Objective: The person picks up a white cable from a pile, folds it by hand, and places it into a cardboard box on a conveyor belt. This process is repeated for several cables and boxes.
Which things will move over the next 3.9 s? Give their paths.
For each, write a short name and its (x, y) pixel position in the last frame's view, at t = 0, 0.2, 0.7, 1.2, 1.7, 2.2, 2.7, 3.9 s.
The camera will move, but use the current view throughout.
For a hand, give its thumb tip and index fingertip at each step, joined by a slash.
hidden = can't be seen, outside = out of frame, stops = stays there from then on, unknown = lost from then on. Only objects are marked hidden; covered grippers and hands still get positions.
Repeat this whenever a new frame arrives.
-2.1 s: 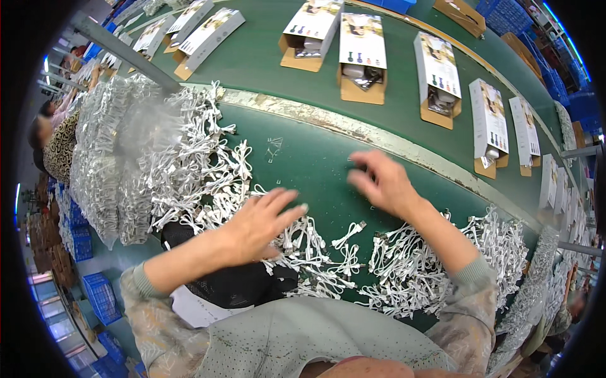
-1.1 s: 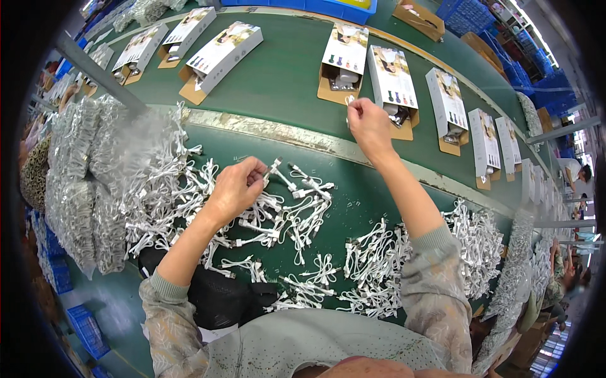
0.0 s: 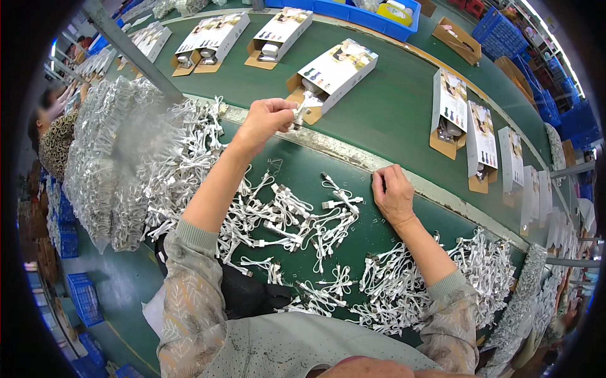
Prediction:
white bundled cable: (303, 107) (315, 123) (330, 149) (338, 146) (379, 99) (405, 99) hidden hidden
white bundled cable: (311, 102) (325, 124) (345, 145) (399, 129) hidden hidden hidden hidden
white bundled cable: hidden hidden hidden hidden hidden (330, 193) (331, 189) (367, 173)
left hand: (292, 114)/(296, 111) (307, 117)/(313, 116) (325, 146)/(330, 146) (328, 145)/(331, 144) (375, 103)/(373, 105) (400, 99)/(399, 96) (319, 189)/(322, 180) (361, 173)/(362, 164)
right hand: (378, 174)/(381, 176) (368, 167)/(374, 152) (351, 151)/(350, 151) (401, 133)/(400, 136) (405, 172)/(403, 169) (355, 212)/(357, 202) (358, 209)/(360, 202) (432, 141)/(430, 143)

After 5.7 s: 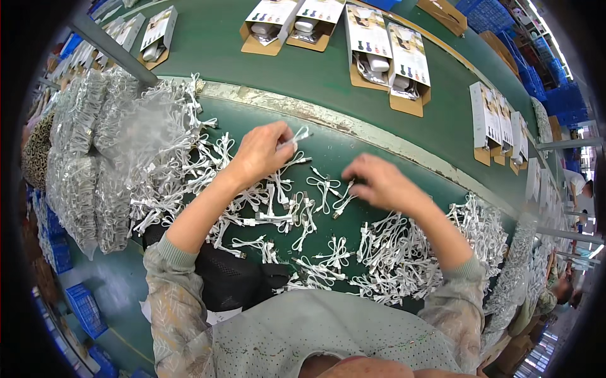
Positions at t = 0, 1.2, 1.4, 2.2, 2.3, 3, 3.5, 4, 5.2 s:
white bundled cable: (296, 138) (309, 106) (313, 107) (310, 105) (311, 102) (310, 102) (298, 95) (298, 56) hidden
white bundled cable: (325, 192) (322, 189) (336, 171) (319, 204) (319, 204) (319, 204) (319, 204) (319, 204) hidden
white bundled cable: (293, 163) (293, 163) (293, 163) (293, 163) (296, 161) (355, 75) hidden hidden hidden
left hand: (293, 148)/(286, 145) (303, 115)/(299, 110) (304, 115)/(301, 109) (302, 113)/(299, 107) (303, 111)/(300, 106) (303, 112)/(300, 107) (294, 103)/(292, 102) (297, 53)/(300, 60) (260, 134)/(264, 140)
right hand: (354, 180)/(351, 169) (338, 190)/(344, 182) (351, 174)/(355, 178) (321, 162)/(320, 148) (315, 165)/(315, 156) (353, 77)/(357, 81) (344, 126)/(345, 126) (340, 133)/(341, 133) (329, 93)/(327, 94)

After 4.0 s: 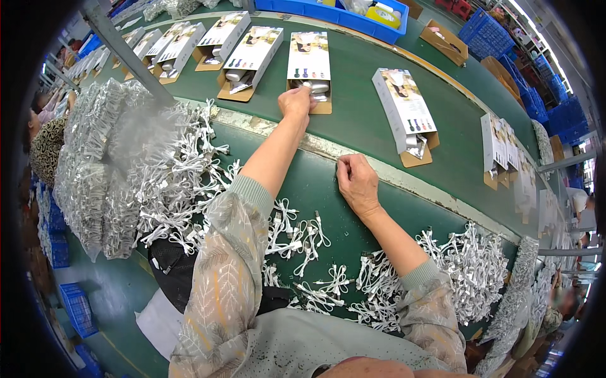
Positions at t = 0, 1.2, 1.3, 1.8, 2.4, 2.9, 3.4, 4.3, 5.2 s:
white bundled cable: hidden (332, 110) (342, 108) (359, 122) hidden hidden hidden hidden hidden
white bundled cable: hidden (280, 152) (278, 143) (301, 74) hidden hidden hidden hidden hidden
white bundled cable: hidden (333, 201) (333, 201) (324, 205) (316, 135) hidden hidden hidden hidden
white bundled cable: hidden (275, 215) (275, 215) (275, 215) (275, 221) (265, 110) hidden hidden hidden
white bundled cable: hidden hidden hidden (296, 236) (296, 236) (296, 236) (301, 209) (314, 104) (372, 118)
white bundled cable: hidden hidden hidden hidden hidden hidden hidden (298, 200) (280, 102)
left hand: (306, 85)/(308, 92) (268, 161)/(272, 166) (269, 148)/(272, 156) (307, 82)/(302, 83) (263, 220)/(262, 216) (258, 122)/(255, 126) (297, 114)/(297, 102) (285, 200)/(283, 198) (267, 115)/(266, 117)
right hand: (344, 163)/(345, 163) (335, 125)/(333, 125) (345, 111)/(343, 113) (340, 212)/(345, 201) (319, 152)/(315, 150) (312, 126)/(310, 139) (311, 218)/(313, 210) (314, 115)/(312, 115) (348, 174)/(358, 182)

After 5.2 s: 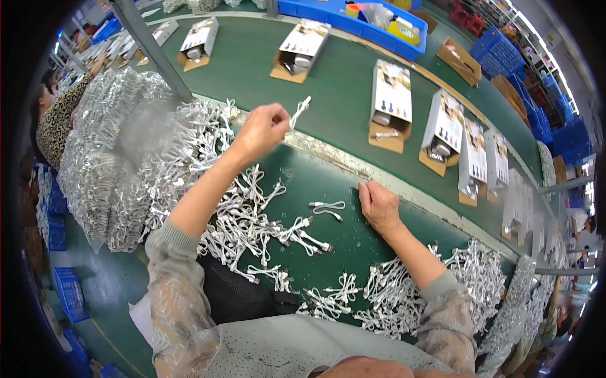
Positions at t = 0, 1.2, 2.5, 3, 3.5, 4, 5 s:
white bundled cable: hidden (323, 200) (324, 102) hidden hidden hidden hidden
left hand: (286, 124)/(284, 125) (313, 210)/(307, 204) (323, 112)/(319, 115) (332, 123)/(324, 106) (263, 219)/(253, 193) (265, 197)/(250, 170) (337, 111)/(332, 113)
right hand: (360, 187)/(368, 195) (386, 174)/(385, 183) (374, 191)/(380, 197) stops

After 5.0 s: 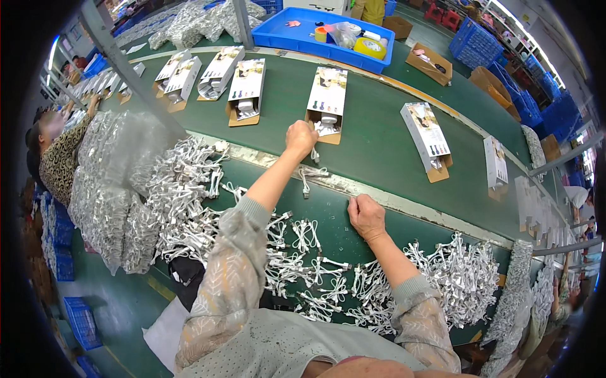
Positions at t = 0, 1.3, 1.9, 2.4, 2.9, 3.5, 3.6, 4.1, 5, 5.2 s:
white bundled cable: (314, 172) (314, 172) (340, 169) (318, 111) hidden hidden hidden hidden hidden hidden
white bundled cable: (305, 183) (305, 183) (305, 183) (305, 183) (312, 156) hidden hidden hidden hidden hidden
white bundled cable: hidden hidden hidden (310, 235) (310, 235) (310, 235) (312, 236) (324, 197) hidden hidden
white bundled cable: hidden (330, 264) (330, 264) (330, 264) (330, 264) (330, 264) (330, 264) (330, 264) (332, 264) (322, 216)
left hand: (314, 134)/(310, 136) (330, 142)/(333, 139) (331, 166)/(326, 166) (316, 117)/(319, 112) (306, 162)/(302, 159) (307, 215)/(322, 211) (303, 228)/(314, 222) (312, 200)/(308, 199) (320, 258)/(323, 250) (312, 228)/(303, 227)

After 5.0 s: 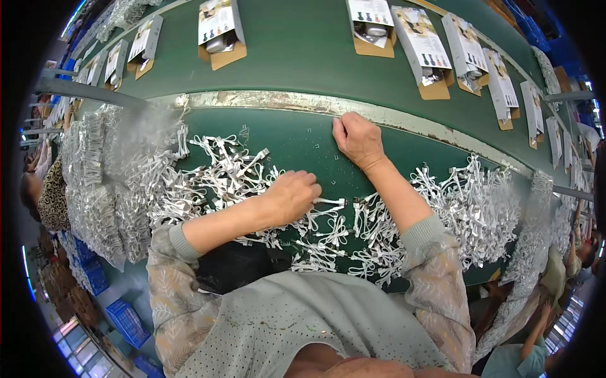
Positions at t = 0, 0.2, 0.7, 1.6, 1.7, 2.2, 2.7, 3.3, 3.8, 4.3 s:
white bundled cable: (329, 202) (307, 147) (274, 43) hidden hidden hidden hidden hidden hidden hidden
white bundled cable: hidden hidden hidden (236, 93) (233, 82) (237, 41) hidden hidden hidden hidden
white bundled cable: hidden hidden hidden (226, 140) (226, 140) (226, 140) (225, 135) (232, 53) (268, 52) (268, 52)
white bundled cable: hidden hidden hidden hidden hidden (246, 145) (246, 145) (246, 145) (261, 151) (256, 146)
left hand: (313, 198)/(314, 188) (296, 165)/(286, 165) (272, 48)/(270, 48) (236, 99)/(236, 102) (230, 81)/(230, 85) (233, 42)/(235, 35) (217, 139)/(214, 138) (230, 62)/(230, 55) (244, 156)/(239, 154) (236, 147)/(234, 146)

